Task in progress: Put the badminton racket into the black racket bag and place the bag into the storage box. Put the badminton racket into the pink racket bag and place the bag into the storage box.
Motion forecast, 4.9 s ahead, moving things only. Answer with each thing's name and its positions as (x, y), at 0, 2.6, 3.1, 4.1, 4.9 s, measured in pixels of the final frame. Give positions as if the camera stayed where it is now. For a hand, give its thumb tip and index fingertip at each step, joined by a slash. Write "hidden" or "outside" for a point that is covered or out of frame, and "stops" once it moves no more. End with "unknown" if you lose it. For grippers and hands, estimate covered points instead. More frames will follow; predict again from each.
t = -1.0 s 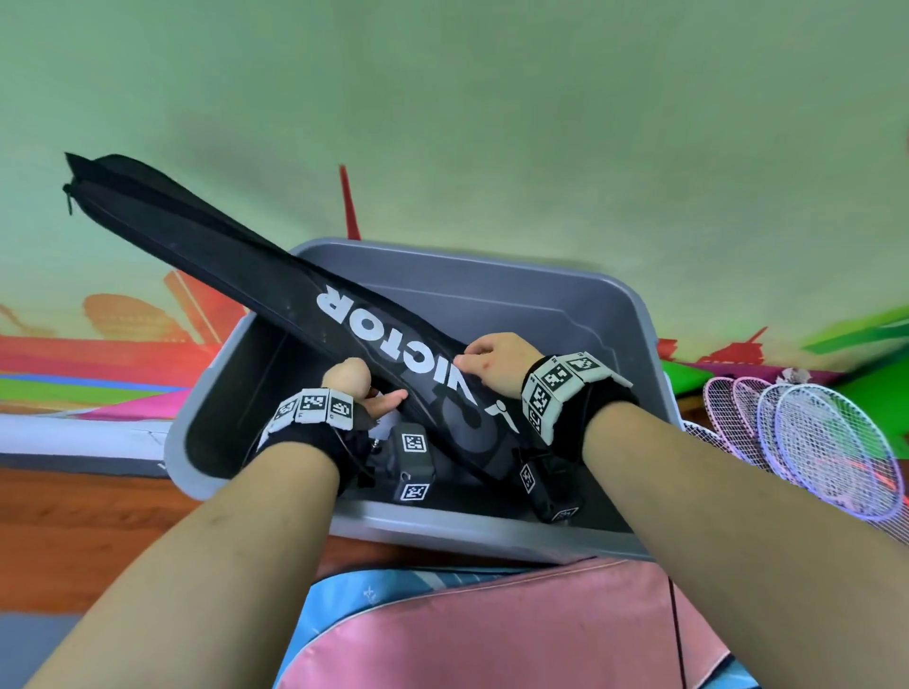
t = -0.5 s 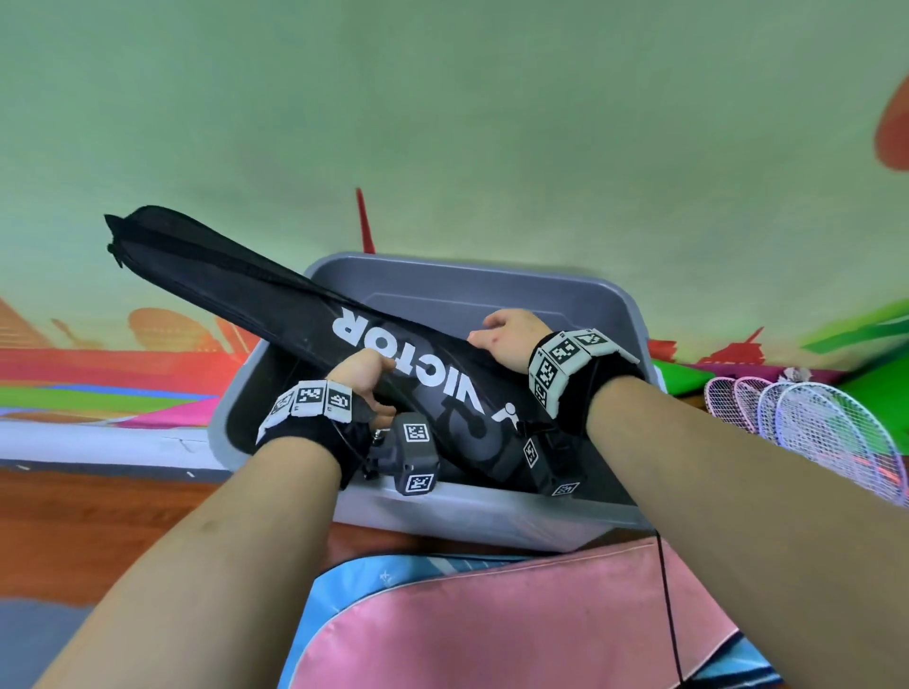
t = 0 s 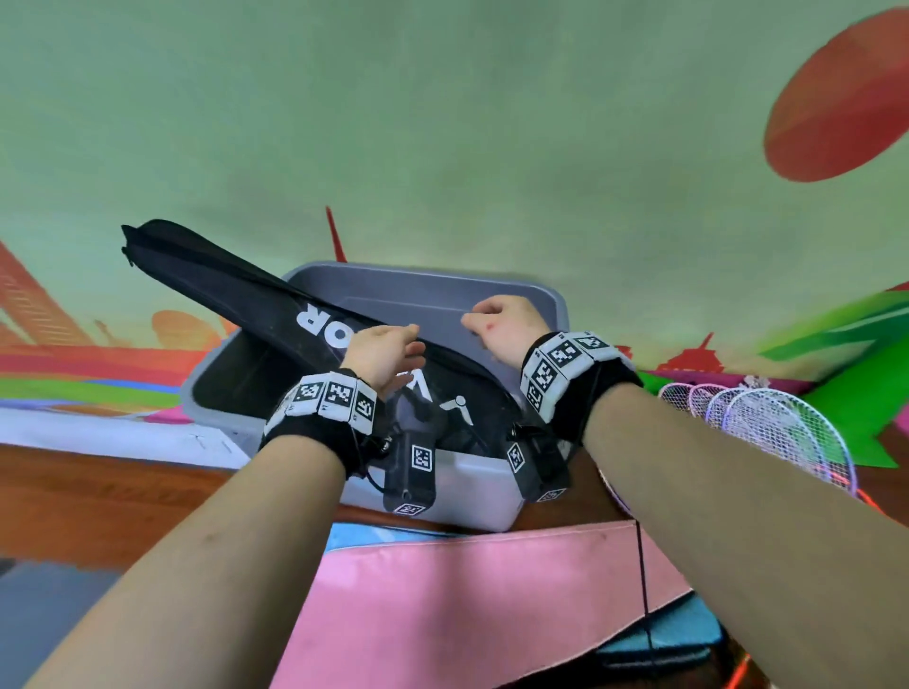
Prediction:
pair of purple-white badminton rackets: (788, 448) (788, 448) (745, 518) (794, 457) (762, 388)
left hand: (418, 327)/(424, 333) outside outside outside outside
right hand: (461, 318)/(460, 319) outside outside outside (842, 665)/(820, 624)

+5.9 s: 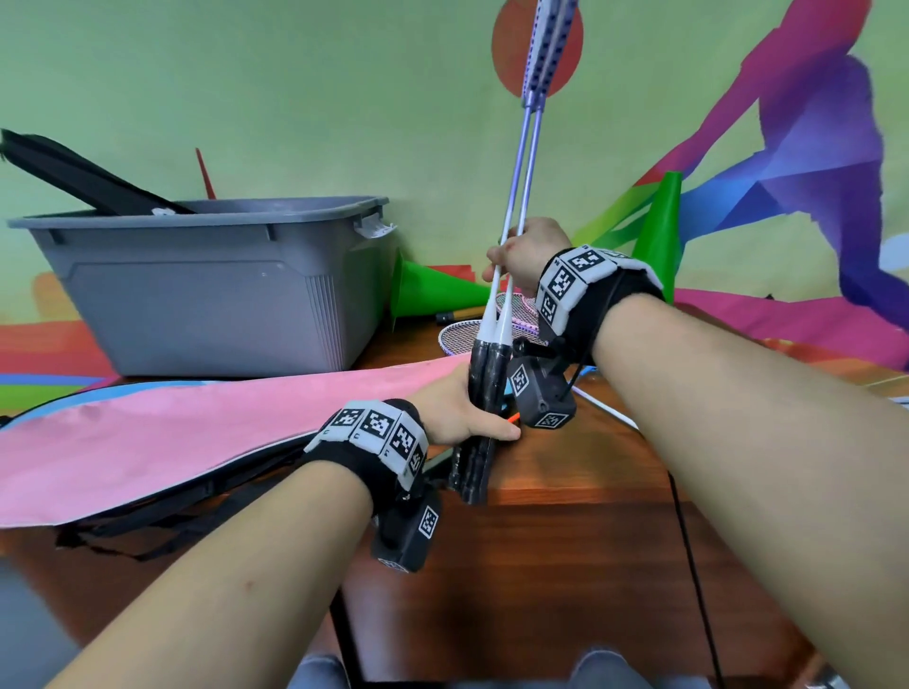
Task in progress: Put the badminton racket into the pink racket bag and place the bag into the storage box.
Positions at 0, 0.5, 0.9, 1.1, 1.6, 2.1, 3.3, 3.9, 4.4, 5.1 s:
pair of purple-white badminton rackets: (521, 170) (456, 157) (343, 278) (361, 328) (414, 369) (392, 384) (370, 345) (370, 353) (376, 333) (378, 313)
pink racket bag: (213, 433) (213, 433) (213, 433) (194, 426) (208, 439) (194, 439) (214, 419) (221, 416) (295, 405) (311, 405)
left hand: (518, 433)/(507, 406) (427, 373)/(416, 375) (336, 414)/(331, 424) (327, 427)/(325, 427) (334, 420)/(326, 427) (326, 423)/(327, 432) (357, 388)/(357, 389) (339, 403)/(336, 389) (311, 403)/(329, 366) (268, 403)/(295, 356)
right hand: (489, 249)/(491, 252) (470, 228)/(474, 242) (404, 291)/(419, 298) (417, 324)/(435, 330) (460, 368)/(474, 371) (433, 382)/(451, 387) (407, 359)/(423, 367) (411, 365)/(424, 375) (420, 344)/(434, 360) (422, 331)/(428, 348)

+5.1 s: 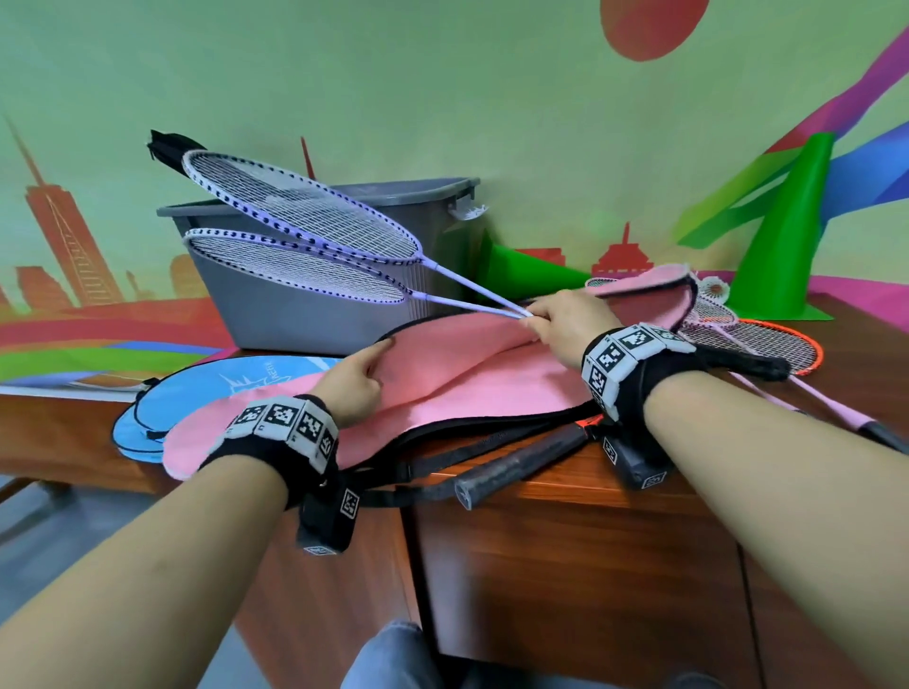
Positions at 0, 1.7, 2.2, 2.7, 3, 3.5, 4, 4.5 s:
pair of purple-white badminton rackets: (476, 297) (587, 343) (599, 350) (617, 333) (635, 326) (635, 347) (637, 357) (638, 369)
pink racket bag: (412, 386) (406, 418) (406, 418) (406, 418) (406, 418) (387, 401) (382, 390) (403, 361)
left hand: (369, 381)/(393, 337) (348, 315)/(369, 314) (378, 309)/(373, 312) (368, 289)/(391, 315) (438, 377)/(424, 391) (404, 427)/(406, 433) (380, 358)/(381, 356) (356, 353)/(377, 347)
right hand: (521, 317)/(526, 335) (647, 356)/(640, 364) (570, 317)/(599, 361) (601, 300)/(618, 338) (616, 294)/(636, 337) (603, 314)/(637, 354) (586, 324)/(625, 365) (577, 342)/(616, 376)

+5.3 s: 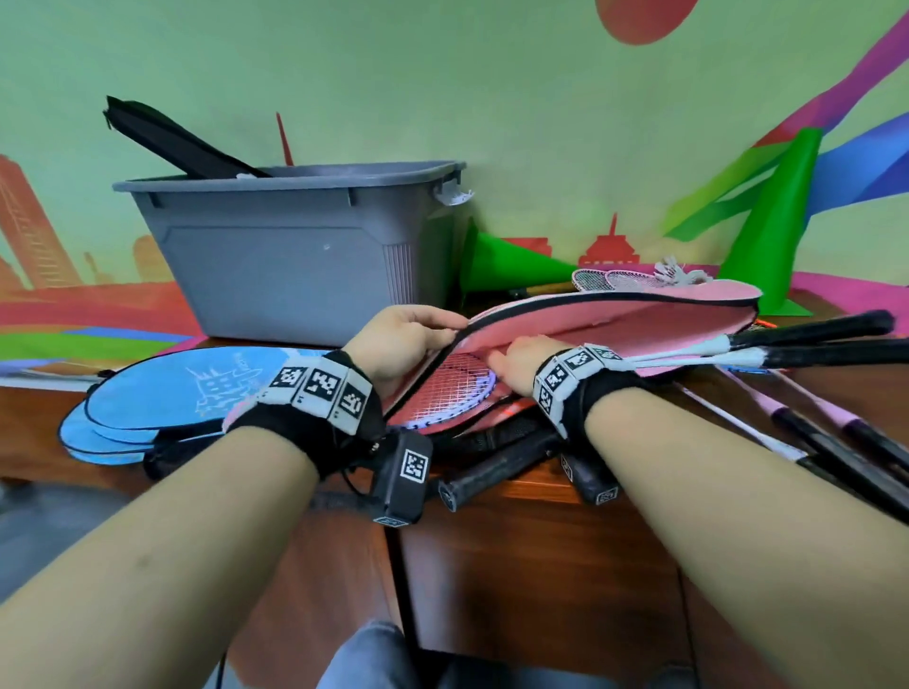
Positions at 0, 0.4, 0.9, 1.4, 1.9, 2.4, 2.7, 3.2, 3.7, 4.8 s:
pair of purple-white badminton rackets: (625, 359) (648, 378) (551, 357) (656, 295) (713, 233) (690, 303) (690, 326) (679, 330) (669, 334) (673, 336)
pink racket bag: (476, 348) (466, 366) (472, 359) (453, 349) (442, 334) (452, 346) (448, 350) (407, 361) (396, 368) (400, 368)
left hand: (448, 341)/(467, 328) (433, 434)/(448, 375) (413, 374)/(411, 375) (428, 318)/(437, 300) (434, 251)/(360, 222) (425, 271)/(370, 264) (407, 298)/(346, 269) (379, 306)/(339, 287) (367, 239)/(355, 295) (367, 278)/(359, 288)
right hand: (484, 349)/(506, 368) (511, 358)/(510, 364) (576, 359)/(573, 355) (501, 356)/(525, 315) (541, 298)/(552, 290) (537, 316)/(540, 312) (527, 333)/(523, 326) (407, 271)/(390, 268) (405, 284)/(390, 233) (397, 289)/(396, 285)

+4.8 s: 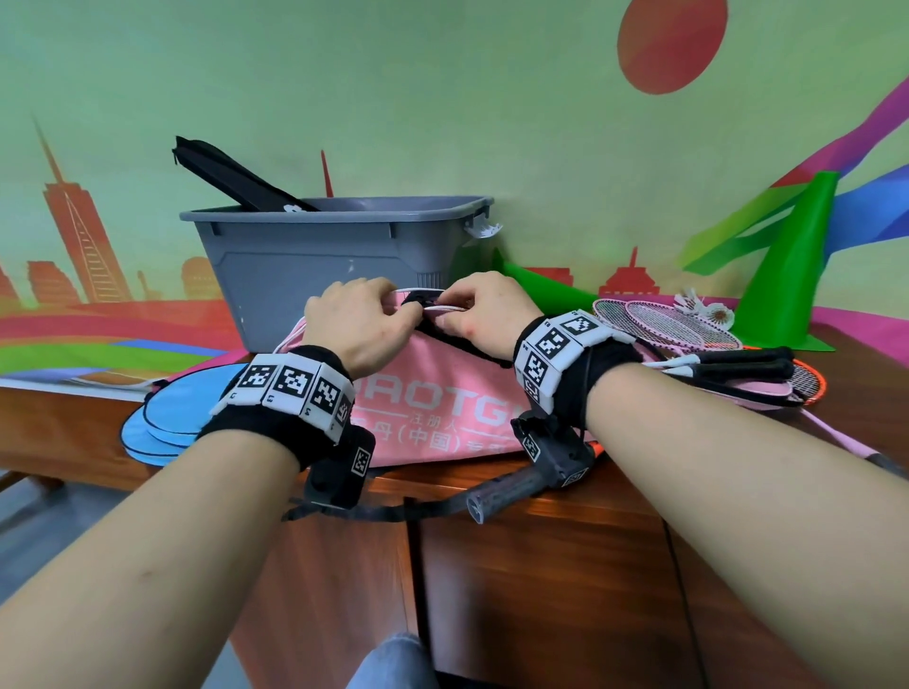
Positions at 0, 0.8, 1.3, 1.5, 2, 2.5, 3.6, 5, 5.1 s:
pair of purple-white badminton rackets: (689, 367) (741, 384) (748, 389) (748, 389) (756, 391) (775, 390) (792, 395) (754, 354) (747, 347)
pink racket bag: (443, 386) (438, 387) (438, 390) (438, 390) (439, 392) (451, 386) (402, 371) (398, 382) (400, 381)
left hand: (411, 306)/(401, 314) (400, 290)/(411, 308) (383, 288)/(406, 304) (389, 290)/(412, 297) (402, 299)/(413, 300) (398, 300)/(402, 297) (541, 327)/(525, 326) (615, 351)/(586, 351) (613, 341)/(585, 347)
right hand: (435, 316)/(433, 312) (412, 306)/(404, 302) (405, 308)/(409, 315) (419, 301)/(409, 303) (430, 302)/(423, 303) (511, 307)/(525, 325) (581, 311)/(583, 318) (719, 338)/(776, 348) (720, 331)/(756, 344)

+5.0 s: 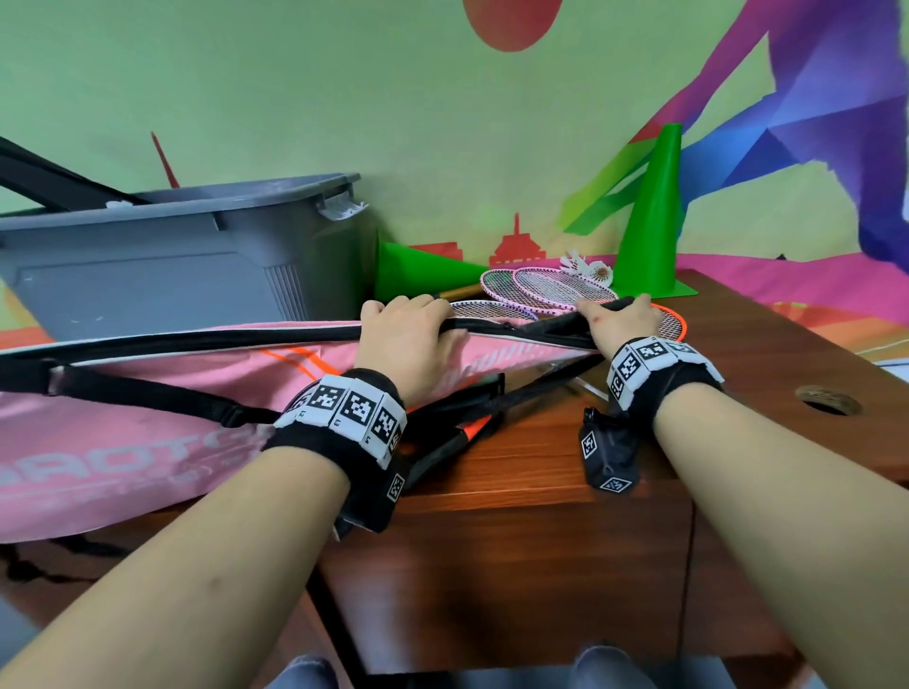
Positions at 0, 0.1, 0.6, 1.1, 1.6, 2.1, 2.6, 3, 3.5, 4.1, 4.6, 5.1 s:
pink racket bag: (234, 398) (235, 396) (234, 402) (219, 408) (216, 408) (218, 408) (217, 413) (210, 413) (218, 399) (236, 408) (233, 410) (227, 412)
left hand: (464, 330)/(443, 332) (462, 318)/(441, 328) (451, 324)/(443, 327) (449, 352)/(449, 350) (445, 354)/(443, 357) (442, 354)/(438, 359) (444, 352)/(437, 357) (437, 344)/(434, 350) (422, 353)/(423, 355) (442, 373)/(466, 346) (469, 358)/(466, 355) (466, 363)/(465, 365)
right hand: (577, 299)/(632, 301) (576, 292)/(614, 300) (518, 327)/(514, 321) (492, 357)/(503, 359) (507, 353)/(497, 356) (495, 362)/(501, 361) (496, 354)/(498, 355) (503, 342)/(500, 349) (510, 363)/(518, 360) (520, 346)/(531, 353) (554, 347)/(587, 354) (499, 366)/(502, 362)

